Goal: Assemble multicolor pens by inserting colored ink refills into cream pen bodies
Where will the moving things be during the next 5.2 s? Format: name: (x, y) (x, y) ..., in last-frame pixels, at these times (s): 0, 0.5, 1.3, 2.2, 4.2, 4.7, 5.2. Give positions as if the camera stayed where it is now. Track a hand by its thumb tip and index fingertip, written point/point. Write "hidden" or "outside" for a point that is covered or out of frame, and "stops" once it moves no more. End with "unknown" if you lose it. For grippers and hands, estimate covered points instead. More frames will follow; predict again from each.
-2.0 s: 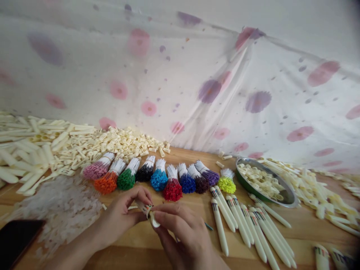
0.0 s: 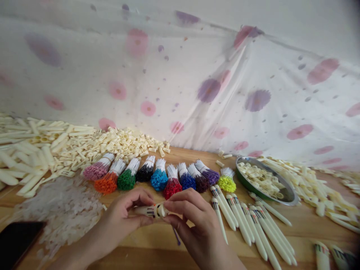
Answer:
cream multicolor pen: (143, 211) (143, 210) (144, 209) (147, 210) (158, 226) (156, 219) (159, 222)
cream pen cap with stem: (163, 211) (163, 210) (165, 206) (174, 217) hidden (178, 228) (170, 228)
left hand: (154, 215)/(152, 209) (152, 215)/(153, 209) (148, 209)/(159, 202) (154, 210)/(155, 204) (165, 225)/(172, 216) (160, 219)/(167, 210) (166, 223)/(171, 214)
right hand: (168, 214)/(162, 209) (170, 214)/(166, 213) (176, 209)/(170, 211) (182, 222)/(180, 221) unknown

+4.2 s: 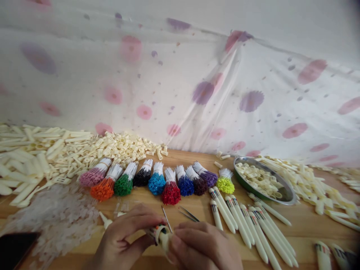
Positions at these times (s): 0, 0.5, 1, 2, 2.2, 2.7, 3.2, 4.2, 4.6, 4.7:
cream multicolor pen: (153, 233) (152, 226) (153, 229) (151, 226) (150, 222) (147, 209) (145, 215) (150, 223) stops
cream pen cap with stem: hidden (172, 235) (164, 235) (162, 230) (162, 224) (165, 205) (164, 213) (160, 225) (159, 220) (160, 219)
left hand: (160, 232)/(166, 223) (157, 225)/(163, 215) (161, 229)/(166, 220) (155, 225)/(162, 215) (152, 218)/(160, 212) (147, 212)/(157, 190) (143, 213)/(158, 193) (149, 225)/(160, 203) (142, 219)/(161, 199) (142, 218)/(161, 200)

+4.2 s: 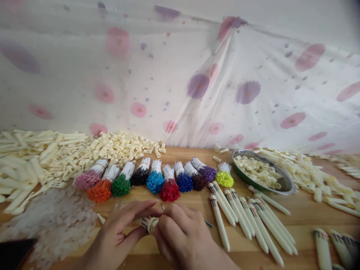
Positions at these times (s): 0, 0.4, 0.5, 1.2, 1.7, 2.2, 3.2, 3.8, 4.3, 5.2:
cream multicolor pen: (146, 224) (144, 222) (147, 221) (153, 206) (153, 202) (156, 203) (159, 211) (161, 211) (167, 214) (160, 213)
cream pen cap with stem: (155, 226) (156, 220) (157, 219) (170, 194) (176, 188) (175, 191) (164, 186) (166, 186) (175, 191) (166, 183)
left hand: (146, 225)/(155, 203) (138, 220)/(155, 199) (139, 218)/(156, 199) (143, 210)/(142, 221) (148, 215)/(144, 211) (146, 212)/(145, 219) (160, 224)/(158, 203) (164, 224)/(169, 221) (167, 228)/(167, 237) (158, 222)/(167, 239)
right hand: (160, 222)/(158, 233) (161, 214)/(158, 230) (160, 211)/(157, 225) (171, 184)/(172, 195) (175, 180)/(179, 191) (173, 183)/(178, 192) (163, 192)/(156, 206) (168, 186)/(158, 202) (176, 178)/(169, 202) (168, 189)/(156, 199)

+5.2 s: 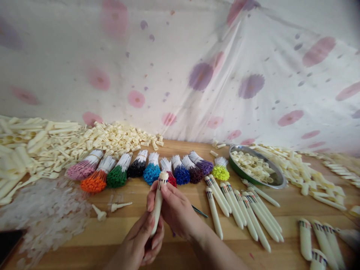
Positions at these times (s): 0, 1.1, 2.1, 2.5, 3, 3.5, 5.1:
cream multicolor pen: (157, 205) (160, 205) (164, 213) (159, 205) (158, 206) (163, 211) (167, 208)
cream pen cap with stem: (164, 175) (167, 177) (174, 185) (167, 175) (165, 175) (173, 181) (176, 179)
left hand: (155, 214)/(163, 229) (158, 212)/(160, 229) (160, 215)/(165, 216) (151, 210)/(157, 232) (150, 209)/(156, 234) (159, 214)/(163, 235) unknown
right hand: (167, 181)/(153, 191) (166, 182)/(157, 184) (176, 173)/(166, 188) (173, 175)/(155, 181) (164, 185)/(155, 177) (176, 170)/(166, 180) (179, 169)/(165, 173)

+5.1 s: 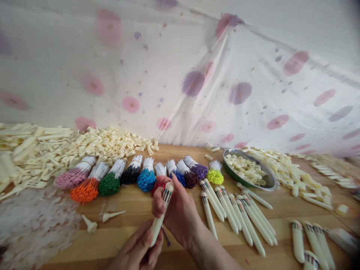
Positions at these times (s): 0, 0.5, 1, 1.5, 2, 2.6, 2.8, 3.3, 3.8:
cream multicolor pen: (160, 216) (155, 213) (154, 212) (155, 214) (160, 219) (154, 211) (153, 211) (157, 211) (155, 208)
cream pen cap with stem: (170, 186) (161, 179) (162, 179) (162, 180) (172, 187) (161, 180) (160, 181) (167, 184) (165, 180)
right hand: (172, 176)/(159, 180) (160, 185)/(151, 186) (164, 184)/(156, 173) (159, 190)/(157, 177) (175, 175)/(153, 181) (163, 183)/(154, 183) (159, 187)/(157, 178) (173, 178)/(157, 176) (173, 174)/(159, 178)

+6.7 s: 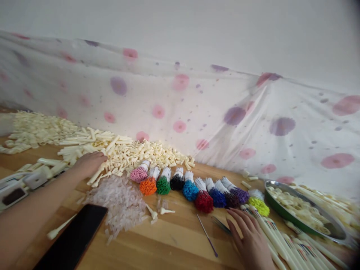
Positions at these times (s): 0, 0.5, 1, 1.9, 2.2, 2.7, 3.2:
empty cream pen barrel: hidden hidden (127, 212) (149, 229) (152, 232) (147, 236) (150, 236)
slotted cream pen top: hidden hidden hidden (179, 217) (166, 225) (164, 229) (168, 227)
right hand: (228, 222)/(225, 212) (147, 192)/(146, 188) (105, 175)/(107, 169) (182, 219)/(178, 210) (166, 229)/(161, 218) (168, 235)/(161, 220) (173, 230)/(168, 227)

